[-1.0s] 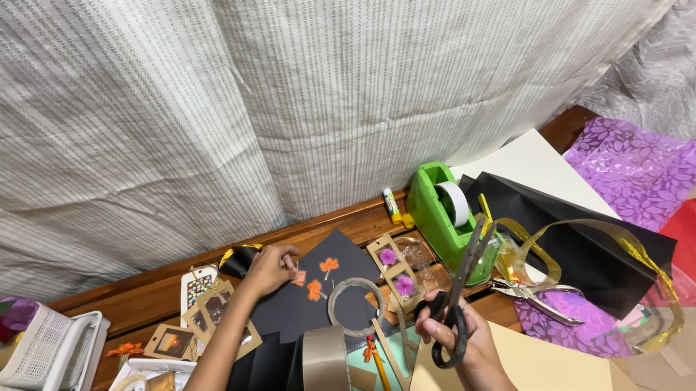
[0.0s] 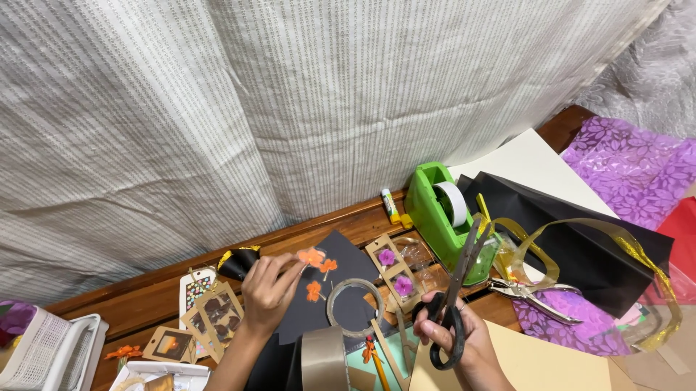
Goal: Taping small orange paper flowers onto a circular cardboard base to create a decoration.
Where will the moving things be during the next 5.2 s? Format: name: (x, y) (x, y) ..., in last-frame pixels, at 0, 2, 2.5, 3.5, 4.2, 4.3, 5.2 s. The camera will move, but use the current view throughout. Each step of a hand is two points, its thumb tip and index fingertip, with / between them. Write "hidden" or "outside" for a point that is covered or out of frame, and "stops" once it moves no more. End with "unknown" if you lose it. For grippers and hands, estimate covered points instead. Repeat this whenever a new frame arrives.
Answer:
wide roll of clear packing tape: (321, 361) (321, 361) (324, 365) (352, 372) (348, 389) (342, 389) (353, 389)
small orange flower: (311, 257) (294, 268) stops
left hand: (299, 262)/(303, 261) (317, 375)/(307, 305) (310, 385)/(319, 317) outside/(335, 310) (329, 347)/(340, 343) (332, 375)/(346, 345) (338, 371)/(366, 344)

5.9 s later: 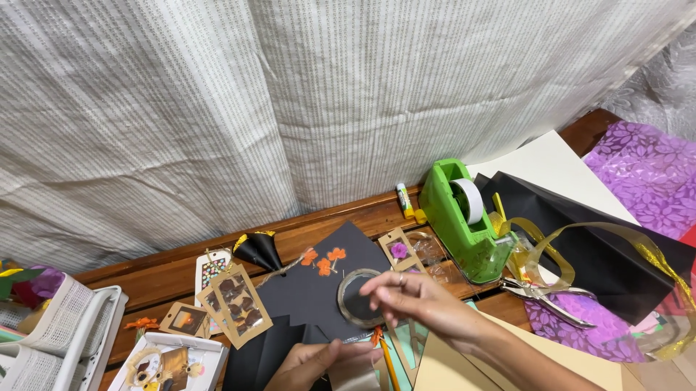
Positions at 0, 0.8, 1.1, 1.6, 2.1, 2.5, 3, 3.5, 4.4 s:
small orange flower with stem: (377, 336) (377, 336) (377, 336) (382, 333) (386, 331) (362, 376) (342, 357) (341, 343) (345, 341)
left hand: (340, 336)/(373, 346) (332, 332)/(367, 336) (333, 332)/(367, 336) (333, 326)/(365, 329) (331, 322)/(364, 325) stops
right hand: (375, 296)/(362, 299) (398, 336)/(406, 337) (407, 330)/(399, 331) (380, 334)/(380, 331) (395, 334)/(392, 328) (369, 370)/(364, 366) (351, 356)/(349, 346) (349, 343)/(354, 345) (353, 343)/(366, 344)

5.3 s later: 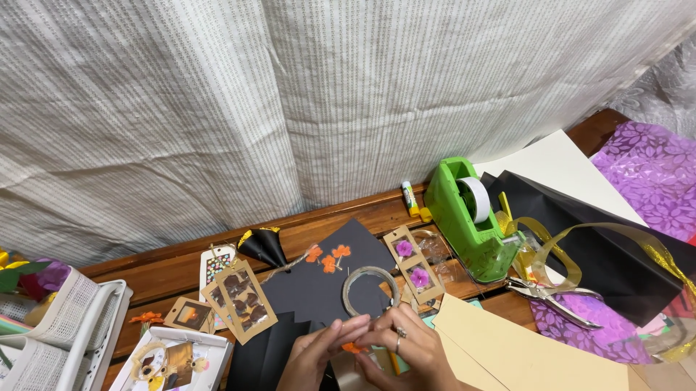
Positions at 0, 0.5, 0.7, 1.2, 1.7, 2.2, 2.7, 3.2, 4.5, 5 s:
small orange flower with stem: (351, 348) (350, 371) (359, 359) (344, 351) (345, 344) (346, 343) (346, 342) (346, 336) stops
right hand: (355, 349)/(355, 342) (356, 368)/(354, 367) (360, 360)/(357, 352) (349, 345)/(354, 346) (349, 334)/(359, 336) (352, 328)/(365, 330) (348, 324)/(357, 319) (376, 323)/(356, 331) (359, 352)/(364, 332) (346, 349)/(345, 346)

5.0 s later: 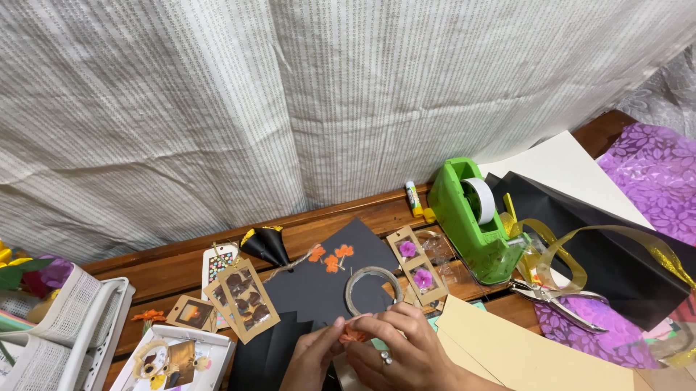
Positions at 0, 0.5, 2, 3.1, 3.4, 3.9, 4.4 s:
wide roll of clear packing tape: (350, 378) (350, 377) (362, 371) (366, 370) (365, 369) (360, 372) (359, 373)
right hand: (351, 348)/(349, 345) (349, 347)/(345, 342) (381, 339)/(354, 330) (398, 337)/(360, 333) (395, 347)/(369, 333) (378, 364)/(363, 351) (369, 357)/(352, 348)

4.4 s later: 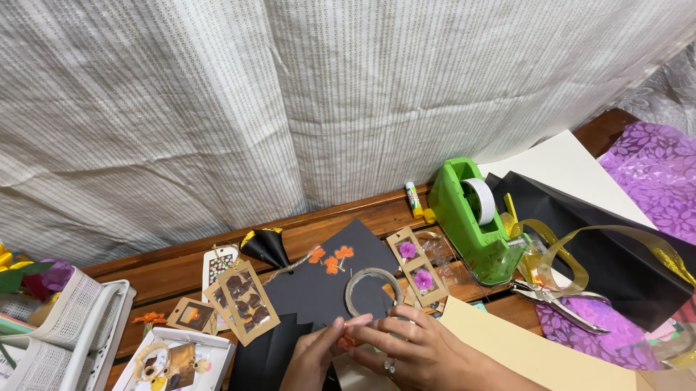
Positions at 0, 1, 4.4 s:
small orange flower with stem: (347, 340) (348, 340) (357, 354)
left hand: (342, 313)/(369, 316) (341, 313)/(370, 317) (346, 346)/(374, 339)
right hand: (367, 360)/(350, 351) (381, 373)/(357, 346) unknown

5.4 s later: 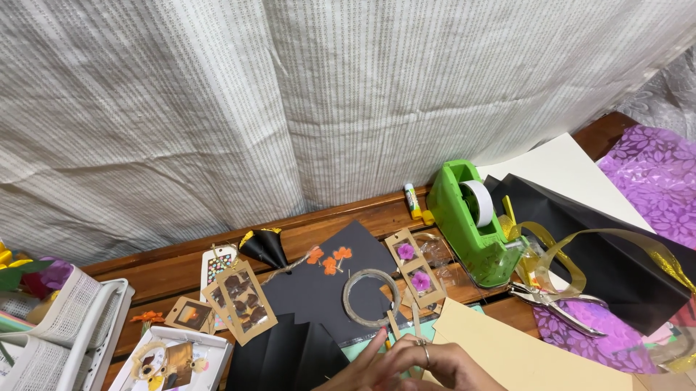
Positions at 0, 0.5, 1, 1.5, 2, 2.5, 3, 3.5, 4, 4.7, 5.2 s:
small orange flower with stem: (365, 367) (374, 374) (371, 370) (369, 367) (373, 356) (369, 356) (369, 356) stops
left hand: (383, 384)/(402, 339) (366, 363)/(389, 335) (359, 359)/(384, 330) (355, 357)/(385, 389) (365, 350)/(384, 349) (372, 369)/(377, 350) (374, 363)/(379, 350) (377, 362)/(378, 354) (375, 363)/(378, 351) (377, 370)/(381, 352) (357, 349)/(372, 345)
right hand: (396, 375)/(381, 382) (382, 355)/(380, 366) (381, 348)/(376, 359) (377, 350)/(378, 358) (379, 342)/(384, 355) stops

